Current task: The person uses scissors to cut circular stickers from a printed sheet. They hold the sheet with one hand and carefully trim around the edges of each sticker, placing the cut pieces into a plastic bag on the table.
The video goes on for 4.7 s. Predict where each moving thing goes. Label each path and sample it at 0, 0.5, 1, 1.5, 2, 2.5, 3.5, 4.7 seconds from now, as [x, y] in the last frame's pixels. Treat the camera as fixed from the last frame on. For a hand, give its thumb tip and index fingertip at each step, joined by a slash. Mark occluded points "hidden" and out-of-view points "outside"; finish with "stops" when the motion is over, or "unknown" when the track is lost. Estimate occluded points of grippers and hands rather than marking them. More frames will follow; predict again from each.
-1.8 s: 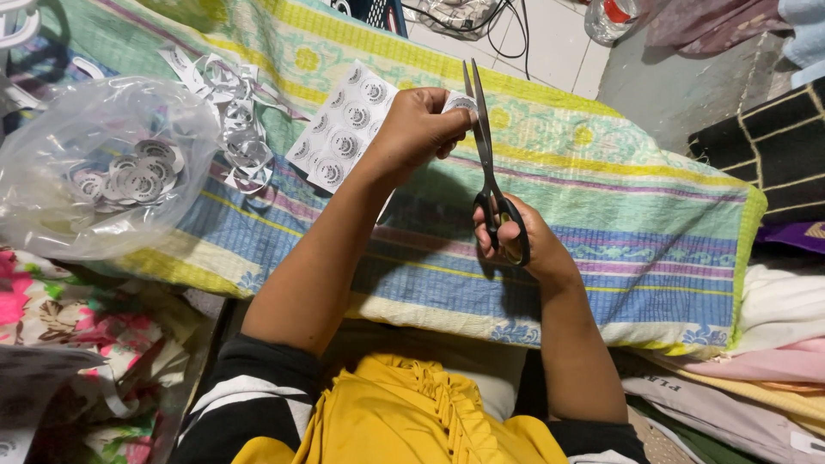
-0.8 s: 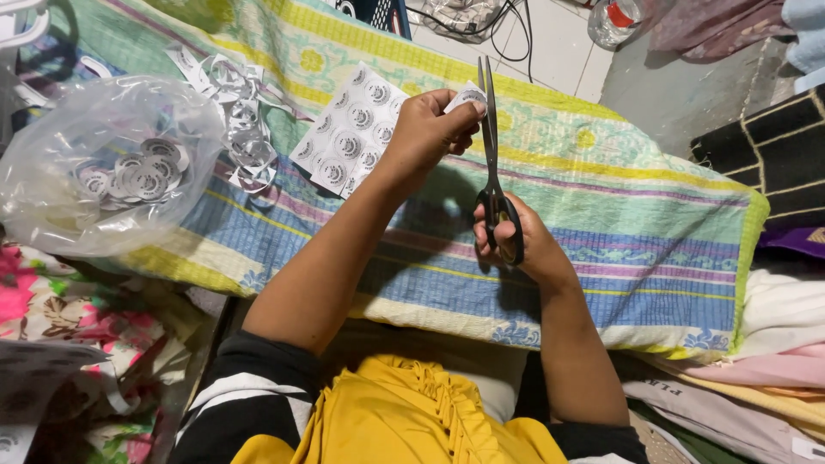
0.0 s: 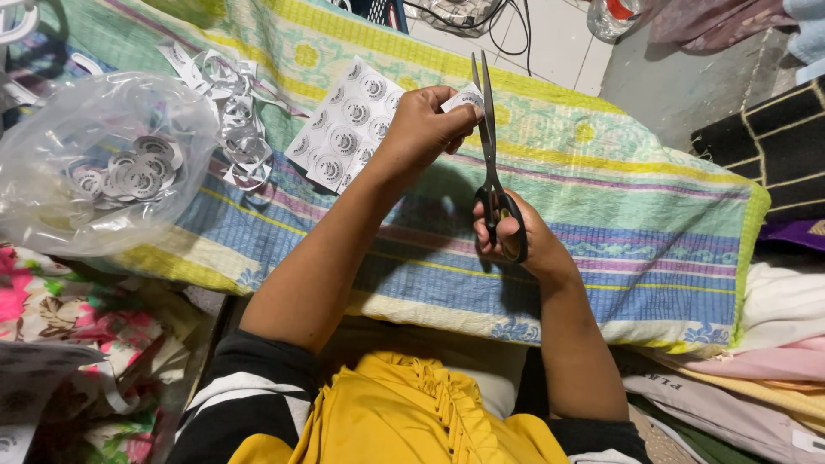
left hand: [477, 113]/[472, 120] [481, 111]/[464, 117] [465, 120]/[464, 116] [480, 101]/[470, 111] [484, 111]/[466, 116] [480, 108]/[461, 112] [475, 113]/[438, 114] [486, 117]/[453, 123]

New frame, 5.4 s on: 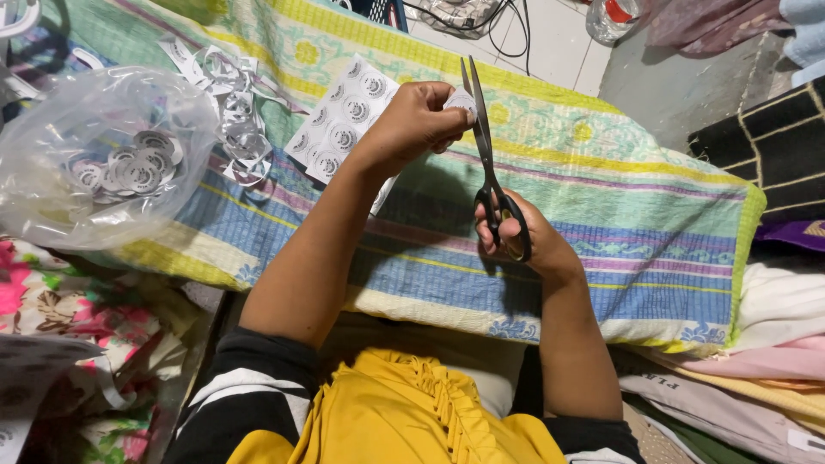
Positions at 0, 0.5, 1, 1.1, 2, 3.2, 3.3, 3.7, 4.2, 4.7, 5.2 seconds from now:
black-handled scissors: [489, 169] [492, 165] [490, 168] [489, 168] [488, 169] [483, 224] [487, 223] [507, 206] [498, 208] [507, 213] [514, 209]
small white printed sticker: [462, 103] [468, 95] [468, 103] [468, 103] [460, 105] [466, 158] [472, 159] [501, 144] [489, 145] [501, 151] [512, 143]
left hand: [472, 119]/[441, 122] [481, 103]/[471, 117] [482, 118]/[462, 126] [480, 116]/[464, 126] [469, 119]/[453, 126] [307, 249]/[285, 222] [290, 249]/[267, 225] [273, 258]/[272, 227] stops
right hand: [510, 228]/[479, 216] [505, 221]/[478, 210] [510, 230]/[475, 212] [513, 228]/[475, 213] [511, 229]/[480, 217] [492, 271]/[460, 256] [498, 269]/[466, 253] [525, 252]/[473, 241] [519, 255]/[468, 245] [523, 263]/[473, 248] [528, 255]/[478, 238]

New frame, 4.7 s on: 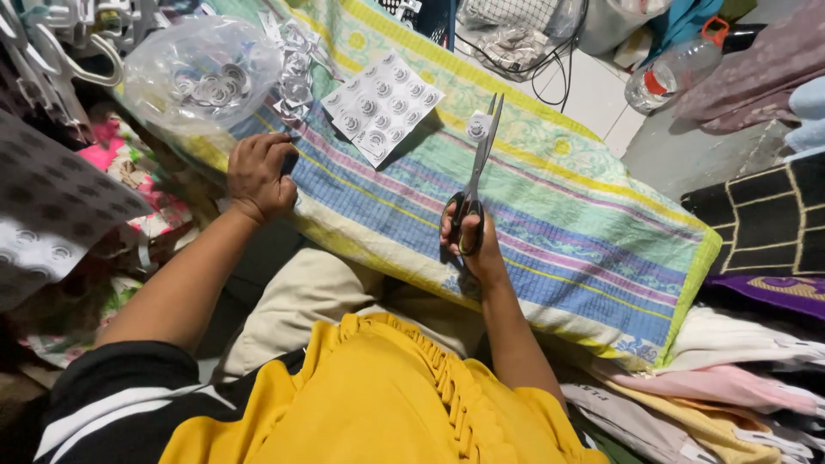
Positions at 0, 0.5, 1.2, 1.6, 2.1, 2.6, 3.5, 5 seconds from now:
black-handled scissors: [474, 179] [481, 177] [465, 184] [433, 196] [417, 192] [365, 205] [365, 203] [369, 209]
small white printed sticker: [478, 128] [488, 123] [476, 131] [442, 144] [422, 139] [362, 153] [367, 166] [355, 167]
left hand: [289, 177]/[293, 154] [290, 176]/[293, 151] [290, 178]/[297, 155] [288, 175]/[295, 153] [297, 168]/[297, 149] [369, 162]/[369, 169] [367, 173]/[365, 180] [356, 178]/[351, 182]
right hand: [475, 216]/[446, 209] [480, 210]/[452, 202] [444, 210]/[444, 204] [406, 229]/[414, 219] [396, 226]/[399, 220] [338, 239]/[344, 241] [353, 250]/[336, 226] [365, 259]/[356, 246]

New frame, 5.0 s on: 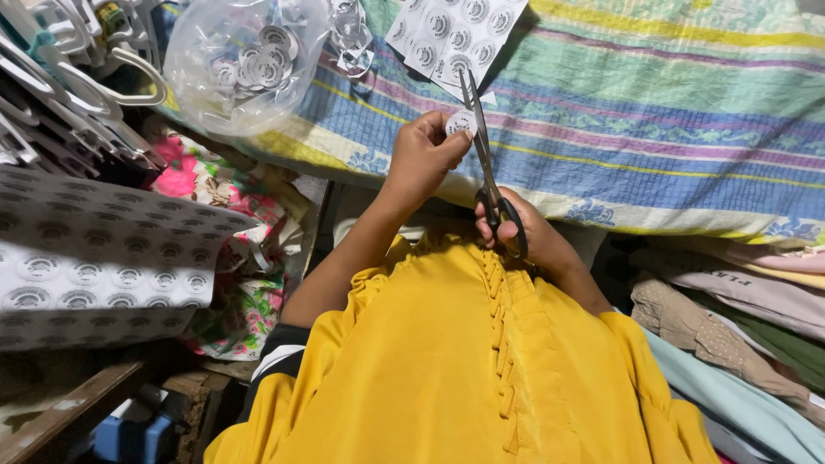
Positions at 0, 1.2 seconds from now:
left hand: [466, 138]/[461, 144] [468, 139]/[440, 154]

